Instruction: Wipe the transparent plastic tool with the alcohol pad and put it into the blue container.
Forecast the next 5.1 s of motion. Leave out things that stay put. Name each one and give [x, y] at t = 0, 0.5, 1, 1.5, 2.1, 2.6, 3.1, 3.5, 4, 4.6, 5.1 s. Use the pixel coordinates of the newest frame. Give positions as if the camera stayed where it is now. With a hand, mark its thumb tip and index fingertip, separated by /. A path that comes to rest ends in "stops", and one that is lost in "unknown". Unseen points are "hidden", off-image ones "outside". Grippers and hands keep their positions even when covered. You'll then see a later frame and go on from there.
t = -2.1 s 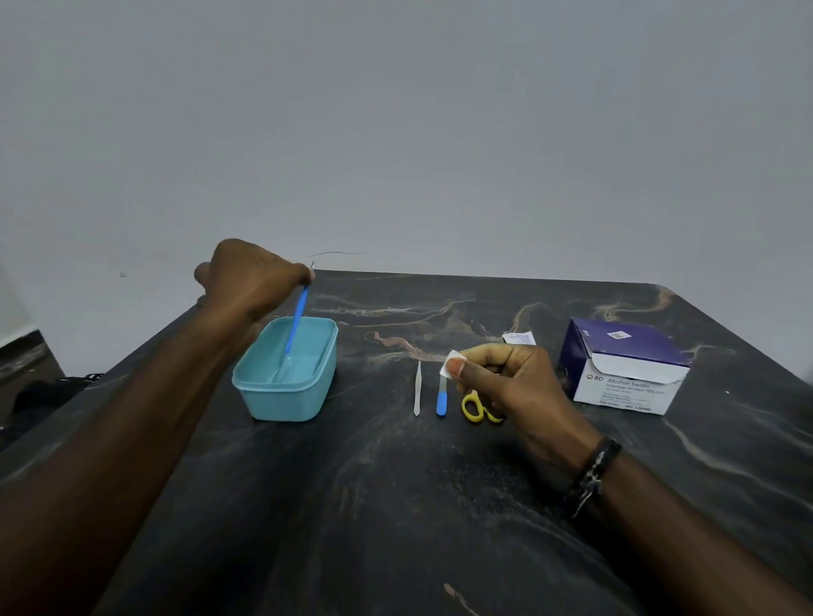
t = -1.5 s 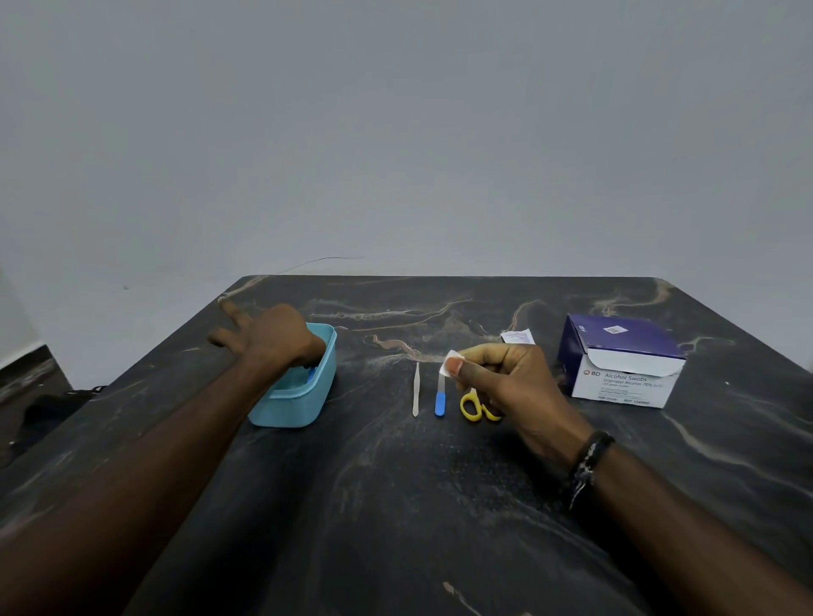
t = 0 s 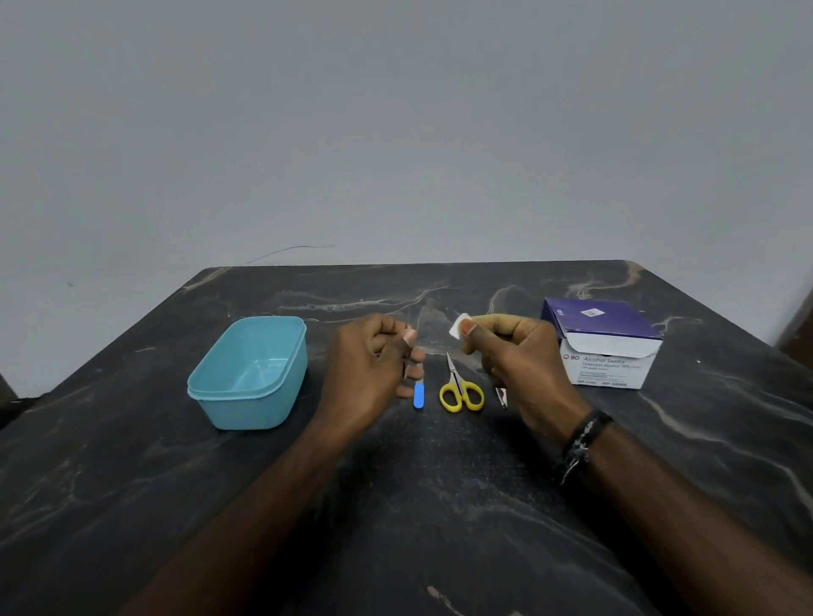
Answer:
silver metal tweezers: [415, 333] [441, 346] [445, 352] [454, 346] [458, 346] [456, 340] [449, 338] [458, 342] [450, 336] [449, 338] [462, 344]
white alcohol pad: [460, 326] [453, 332] [452, 331] [470, 314] [469, 314] [462, 324] [455, 326] [475, 312] [450, 334] [448, 337] [477, 311]
left hand: [407, 330]/[413, 335] [442, 355]/[436, 345] [444, 363]/[443, 355] [441, 364]/[445, 361] [445, 367]/[447, 370] [444, 361]/[449, 368] [429, 351]/[447, 360] [440, 359]/[455, 370] [435, 354]/[451, 365] [434, 358]/[449, 367] [446, 363]/[458, 372]
right hand: [465, 318]/[459, 335] [457, 324]/[455, 339] [457, 327]/[450, 335] [475, 307]/[466, 322] [474, 308]/[467, 323] [468, 315]/[461, 332] [461, 320]/[461, 344] [482, 307]/[474, 319] [455, 328]/[450, 349] [455, 329]/[454, 356] [483, 306]/[475, 321]

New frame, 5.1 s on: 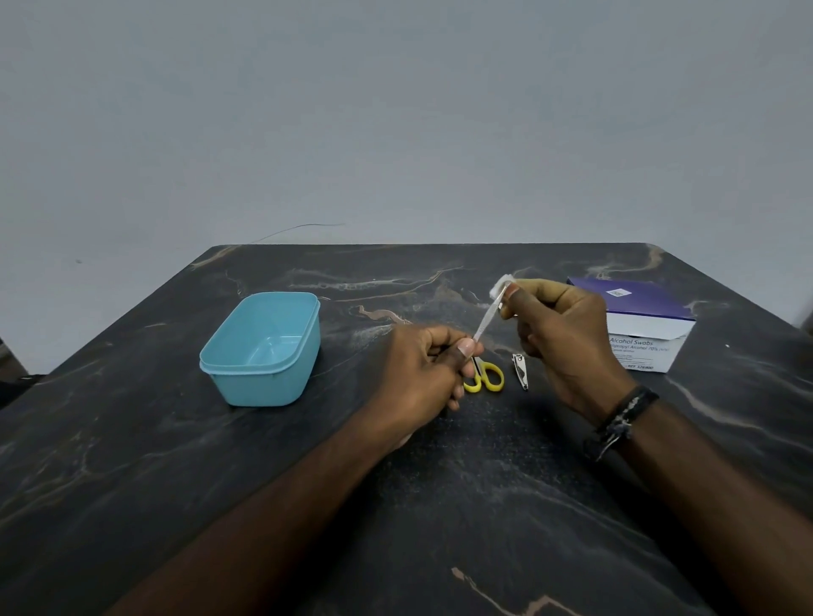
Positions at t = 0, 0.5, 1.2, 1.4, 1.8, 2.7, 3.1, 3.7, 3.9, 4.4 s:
silver metal tweezers: [485, 321] [473, 314] [469, 303] [469, 305] [470, 306] [483, 322] [473, 315] [481, 324] [474, 318] [484, 325]
white alcohol pad: [500, 287] [475, 306] [483, 297] [482, 297] [478, 303] [494, 294] [472, 314] [489, 298] [472, 315] [496, 292]
left hand: [467, 341]/[480, 351] [457, 331]/[467, 340] [457, 325]/[462, 333] [457, 328]/[461, 336] [466, 332]/[459, 332] [471, 344]/[469, 345] [463, 340]/[462, 344] [472, 346]/[469, 347] [465, 341]/[464, 343] [473, 346]/[471, 349]
right hand: [508, 283]/[498, 298] [482, 299]/[476, 317] [490, 291]/[478, 300] [488, 295]/[479, 300] [482, 298]/[472, 306] [498, 289]/[496, 313] [476, 307]/[475, 328] [494, 294]/[488, 313] [477, 309]/[473, 328] [500, 286]/[493, 304]

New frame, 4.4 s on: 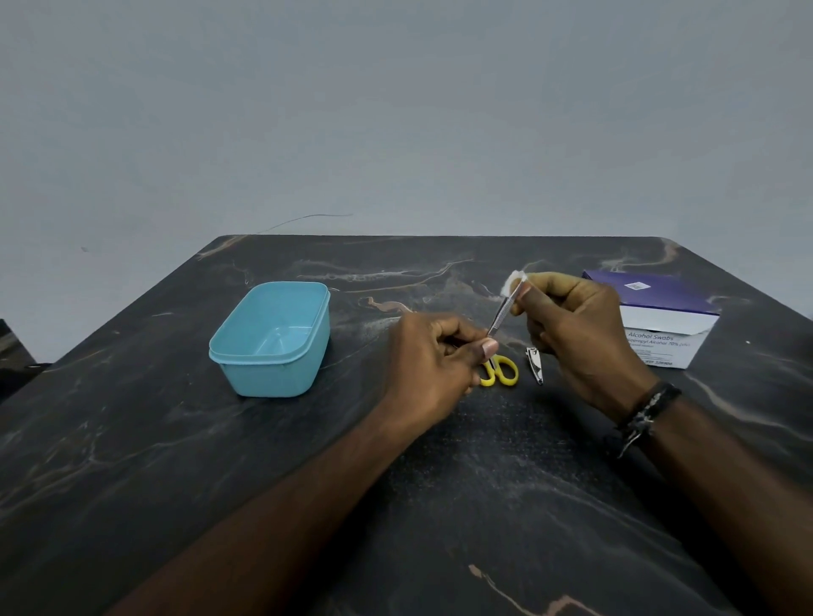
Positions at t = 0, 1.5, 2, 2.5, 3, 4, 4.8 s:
silver metal tweezers: [499, 318] [500, 315] [489, 306] [495, 316] [494, 305] [457, 280] [457, 321]
white alcohol pad: [513, 283] [515, 280] [489, 306] [504, 291] [496, 298] [471, 317] [477, 314]
left hand: [489, 339]/[486, 341] [489, 338]/[487, 340] [480, 330]/[483, 336] [487, 338]/[488, 342] [484, 329]/[485, 334] [439, 286]/[439, 286] [457, 308]/[466, 294]
right hand: [518, 277]/[510, 295] [523, 273]/[509, 290] [493, 299]/[489, 321] [508, 285]/[499, 302] [502, 290]/[496, 310] [475, 312]/[471, 328] [482, 308]/[479, 325]

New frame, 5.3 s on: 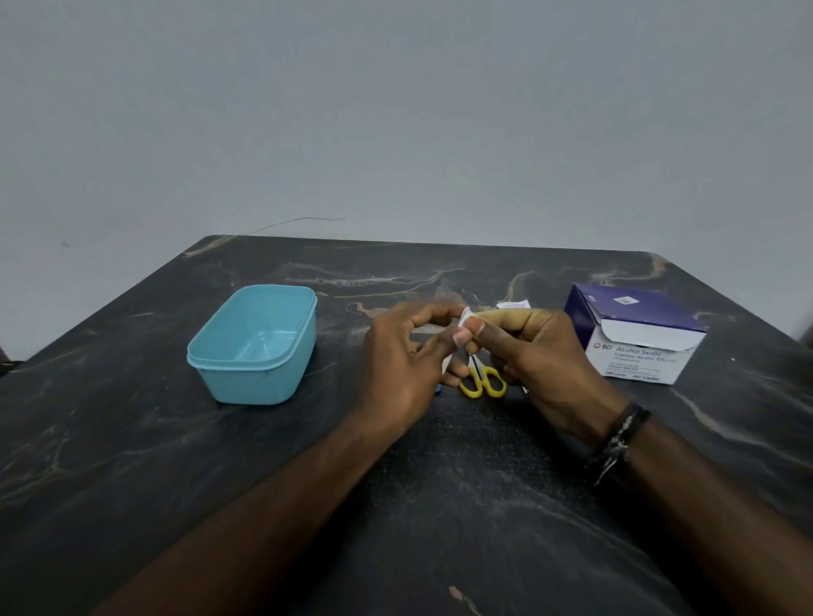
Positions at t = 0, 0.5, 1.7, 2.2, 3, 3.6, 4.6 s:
silver metal tweezers: [455, 340] [477, 329] [475, 325] [481, 327] [482, 323] [481, 325] [453, 311]
white alcohol pad: [466, 319] [491, 304] [478, 318] [499, 299] [502, 295] [501, 297] [480, 308]
left hand: [466, 325]/[461, 308] [474, 344]/[476, 330] [468, 338]/[476, 354] [471, 339]/[476, 348] [473, 335]/[482, 353] [472, 336]/[477, 358] [436, 310]/[446, 317]
right hand: [472, 317]/[464, 337] [493, 298]/[489, 320] [485, 308]/[479, 332] [503, 291]/[495, 308] [508, 288]/[498, 304] [506, 290]/[498, 308] [487, 305]/[479, 313]

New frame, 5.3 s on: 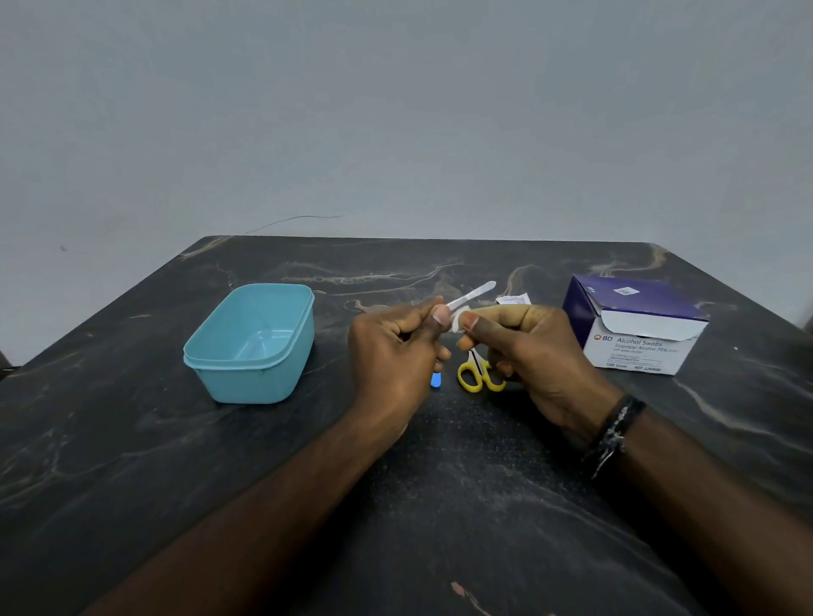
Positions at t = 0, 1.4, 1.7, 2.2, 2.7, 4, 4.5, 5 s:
silver metal tweezers: [455, 304] [453, 305] [459, 323] [472, 327] [473, 321] [467, 315] [463, 328] [469, 324]
white alcohol pad: [460, 319] [450, 340] [461, 331] [486, 304] [511, 284] [492, 294] [481, 302] [493, 287]
left hand: [439, 306]/[443, 300] [450, 317]/[447, 307] [458, 335]/[458, 320] [471, 351]/[468, 328] [465, 352]/[455, 325] [467, 340]/[448, 320] [470, 348]/[451, 331] [471, 351]/[458, 334]
right hand: [468, 314]/[460, 327] [456, 327]/[451, 340] [465, 322]/[462, 337] [496, 297]/[493, 324] [521, 275]/[513, 294] [503, 285]/[497, 303] [488, 293]/[481, 309] [504, 278]/[496, 294]

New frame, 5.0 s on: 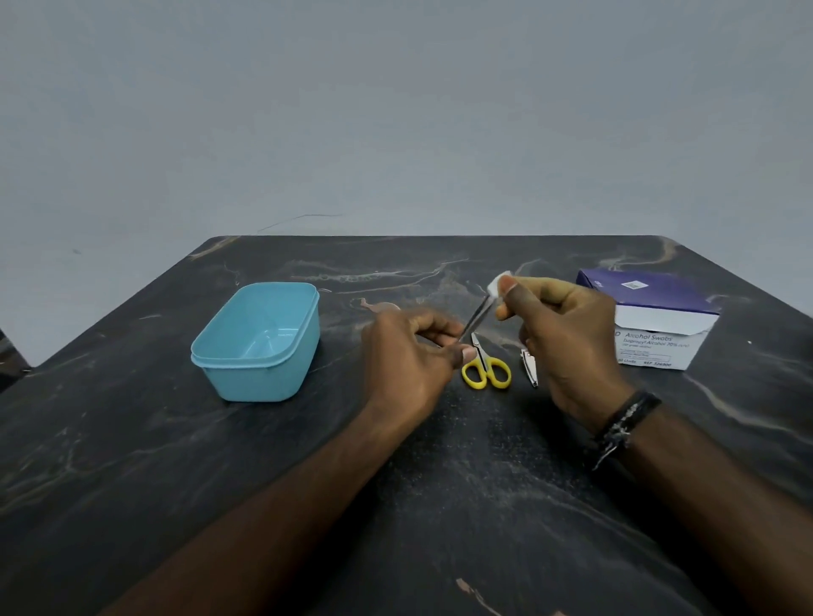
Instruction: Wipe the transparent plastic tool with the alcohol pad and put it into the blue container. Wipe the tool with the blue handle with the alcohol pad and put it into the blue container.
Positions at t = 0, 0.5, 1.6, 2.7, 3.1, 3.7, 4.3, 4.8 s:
silver metal tweezers: [474, 320] [351, 195] hidden hidden [288, 340] stops
nail file with blue handle: [444, 372] [444, 372] [444, 372] [442, 346] [450, 294] [468, 302] [479, 312] [487, 317]
white alcohol pad: [498, 283] [513, 281] [497, 290] [487, 299] [484, 299] [482, 300] [482, 303] [486, 309]
left hand: [476, 348]/[463, 331] [348, 227]/[334, 207] [263, 329]/[268, 321] [439, 354]/[422, 358] [449, 310]/[443, 311] [462, 319]/[457, 315] [476, 331]/[472, 329] [482, 342]/[481, 342]
right hand: [509, 274]/[500, 290] [524, 268]/[515, 283] [511, 279]/[502, 294] [498, 290]/[488, 304] [494, 293]/[485, 296] [492, 297]/[481, 299] [473, 307]/[469, 329] [484, 296]/[466, 315]

